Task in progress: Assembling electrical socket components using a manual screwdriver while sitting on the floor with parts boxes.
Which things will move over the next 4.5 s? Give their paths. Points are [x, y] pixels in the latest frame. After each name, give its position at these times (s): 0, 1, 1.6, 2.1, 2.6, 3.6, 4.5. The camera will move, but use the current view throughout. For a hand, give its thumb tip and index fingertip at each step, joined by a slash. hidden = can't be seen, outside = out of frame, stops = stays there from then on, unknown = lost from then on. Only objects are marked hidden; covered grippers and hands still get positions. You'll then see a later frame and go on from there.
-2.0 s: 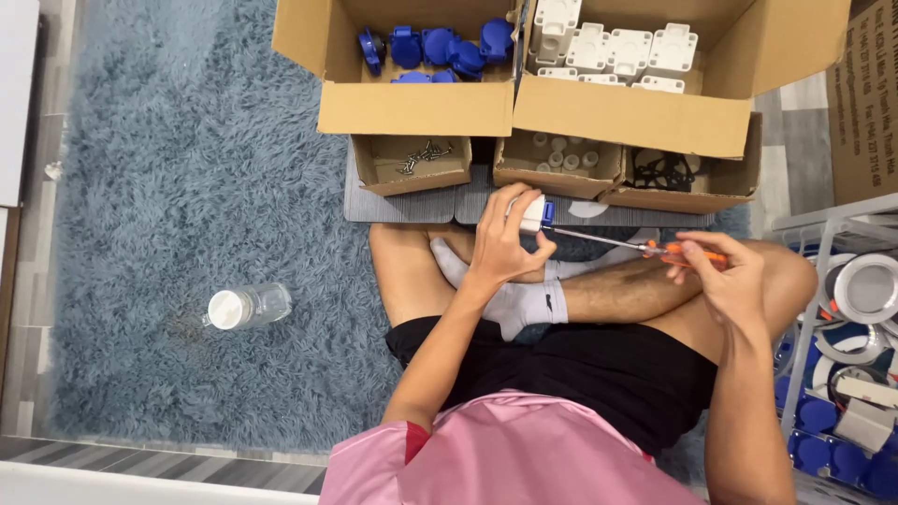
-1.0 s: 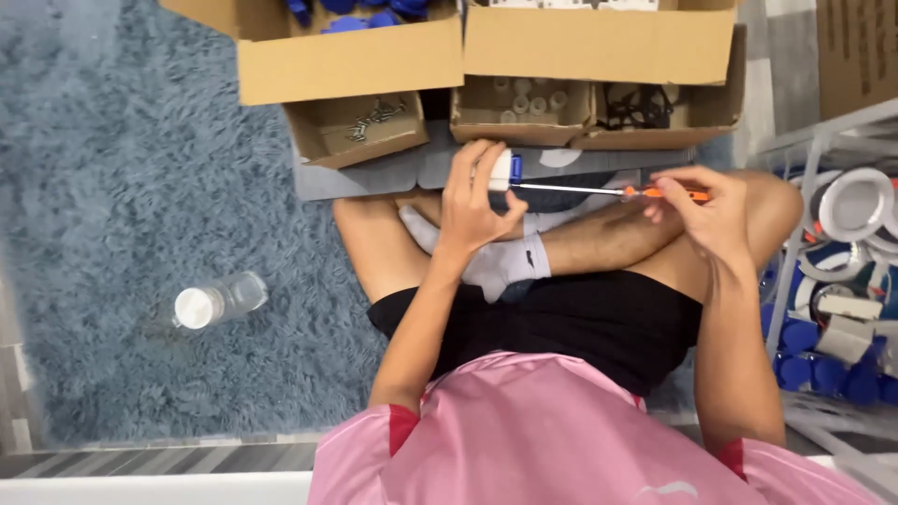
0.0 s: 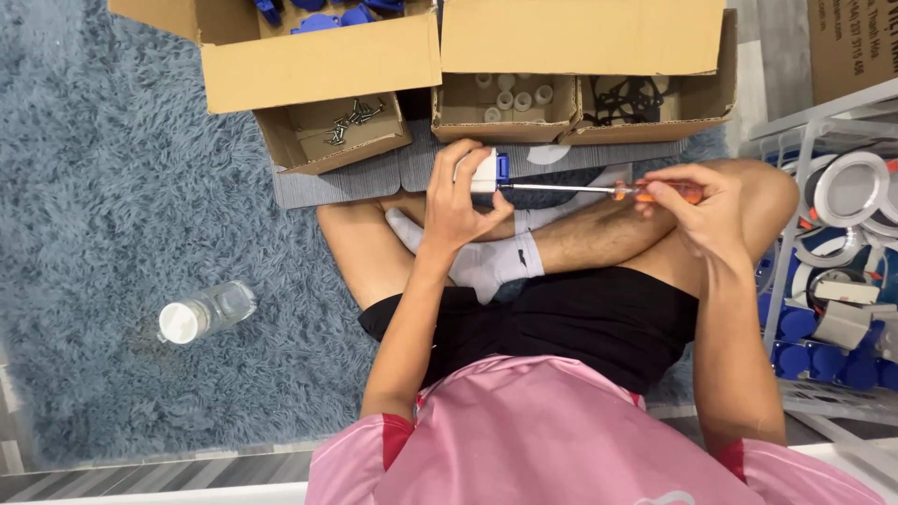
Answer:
orange-handled screwdriver: [613, 191] [612, 187] [611, 191] [618, 191] [619, 192] [633, 200] [687, 204]
left hand: [499, 185]/[488, 153] [498, 186]/[489, 153] [498, 186]/[489, 151] [499, 190]/[488, 153] [500, 190]/[486, 152] [512, 189]/[513, 182] [340, 112]/[327, 127]
right hand: [648, 185]/[647, 177] [644, 199]/[654, 170] [656, 170]/[640, 185] [664, 166]/[647, 184] [658, 179]/[652, 178] [675, 202]/[677, 197] [740, 214]/[729, 198]

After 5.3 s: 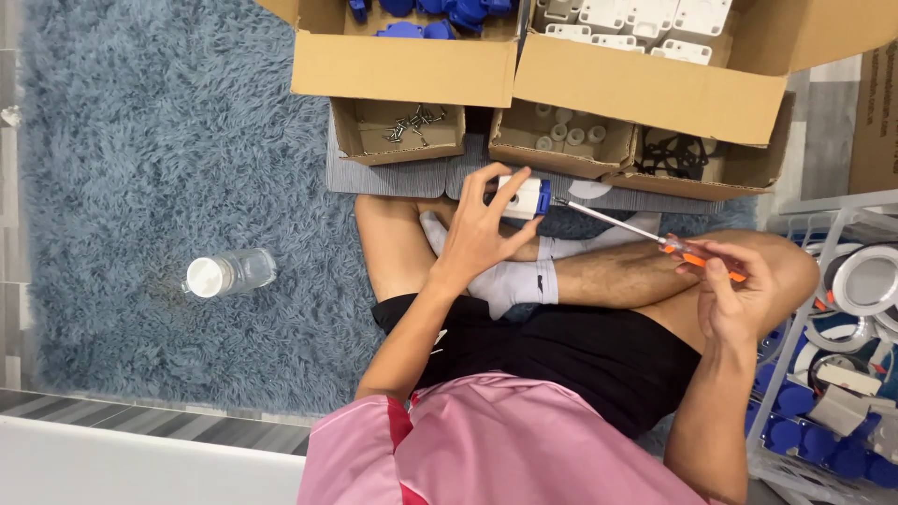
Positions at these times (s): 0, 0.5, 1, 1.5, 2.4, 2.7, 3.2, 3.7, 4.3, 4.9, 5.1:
orange-handled screwdriver: [659, 240] [649, 238] [643, 237] [642, 236] [642, 232] [646, 238] stops
left hand: [538, 213]/[527, 171] [529, 216]/[526, 194] [541, 221]/[534, 182] stops
right hand: [712, 258]/[713, 248] [700, 255]/[698, 245] [693, 255]/[692, 244] [692, 252]/[690, 243] [695, 243]/[699, 240] [698, 241]/[700, 242] [692, 236]/[680, 234] [670, 261]/[685, 247] [674, 256]/[689, 240] [674, 256]/[687, 237] [689, 236]/[677, 235]

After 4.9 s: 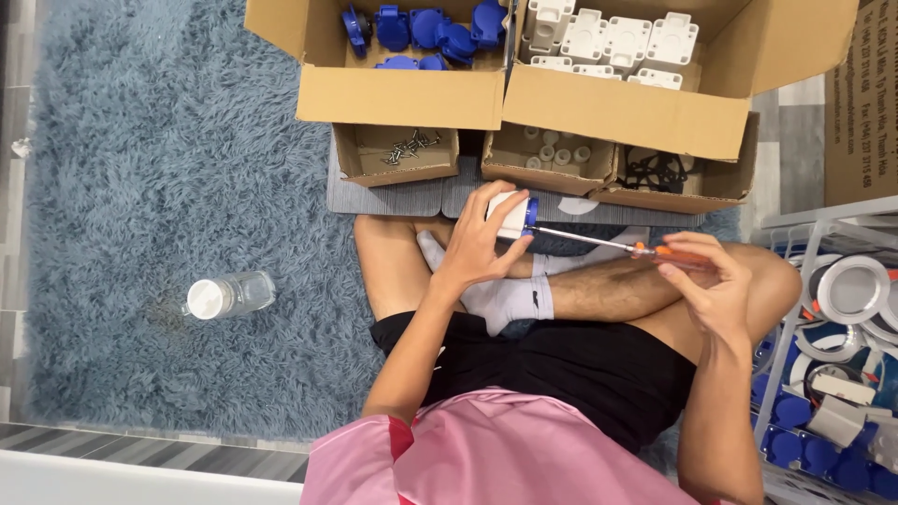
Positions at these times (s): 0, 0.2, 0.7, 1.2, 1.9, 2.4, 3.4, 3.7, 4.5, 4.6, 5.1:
right hand: [659, 267]/[670, 249] [672, 247]/[661, 248] [672, 245]/[659, 248] [675, 244]/[660, 249] [663, 259]/[671, 249] [666, 255]/[672, 246] [664, 251]/[665, 243] [678, 241]/[662, 240] [665, 256]/[669, 249] [667, 259]/[676, 248] [676, 257]/[688, 253]

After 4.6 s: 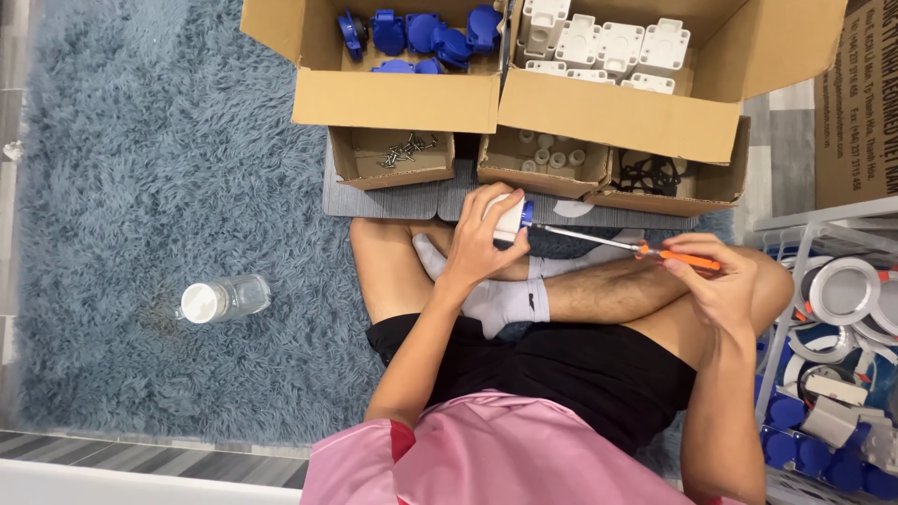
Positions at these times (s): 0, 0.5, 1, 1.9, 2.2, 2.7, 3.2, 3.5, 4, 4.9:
white socket with blue cap: [509, 216] [509, 216] [514, 213] [518, 215] [518, 215] [507, 216] [503, 199] stops
orange-handled screwdriver: [634, 248] [637, 249] [635, 252] [660, 272] [663, 261] [650, 265] [641, 266] [635, 258] [626, 253] [629, 265]
left hand: [522, 226]/[520, 195] [522, 227]/[519, 192] [535, 230]/[527, 194] [421, 143]/[434, 143] [453, 181]/[453, 170] [529, 239]/[510, 194] [514, 222]/[503, 198] [522, 224]/[505, 214] [522, 215]/[522, 208] [516, 224]/[525, 209]
right hand: [664, 261]/[672, 251] [673, 259]/[685, 255] [674, 261]/[682, 258] [701, 290]/[700, 280] [697, 292]/[703, 275] [705, 283]/[711, 277] [702, 278]/[710, 278] [695, 265]/[702, 264] [688, 248]/[694, 250] [671, 276]/[679, 257]

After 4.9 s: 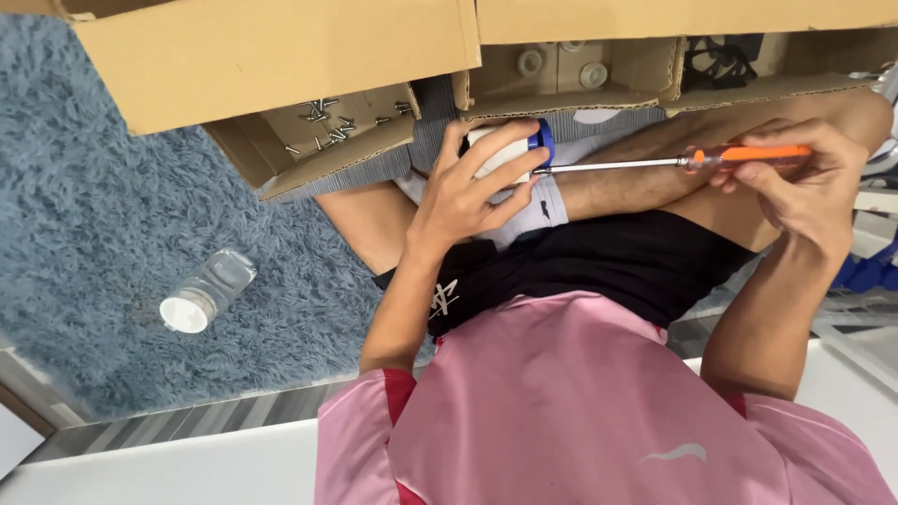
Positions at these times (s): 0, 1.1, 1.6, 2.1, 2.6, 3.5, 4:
orange-handled screwdriver: [678, 161] [669, 156] [672, 151] [683, 145] stops
right hand: [739, 174]/[750, 142] [738, 126]/[728, 123] [756, 120]/[722, 125] [734, 159]/[752, 125] [734, 157]/[748, 135] [747, 134]/[747, 114] [745, 130]/[733, 121]

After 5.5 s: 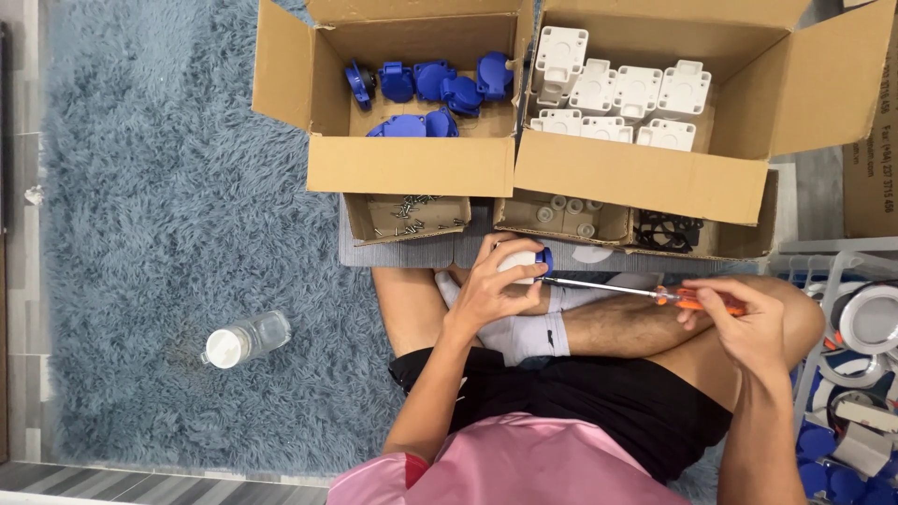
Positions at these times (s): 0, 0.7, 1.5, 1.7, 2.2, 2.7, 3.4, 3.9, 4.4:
left hand: [536, 278]/[545, 269] [542, 275]/[546, 270] [447, 230]/[438, 231] [417, 210]/[409, 218] [517, 279]/[503, 261] [535, 276]/[519, 240] [543, 278]/[528, 268] [541, 278]/[540, 262] [535, 278]/[544, 263]
right hand: [697, 289]/[685, 283] [701, 306]/[704, 298] [709, 308]/[709, 300] [703, 308]/[704, 299] [701, 316]/[702, 297] [714, 299]/[715, 292] [707, 301]/[710, 294] [706, 300]/[708, 294] [684, 306]/[685, 290]

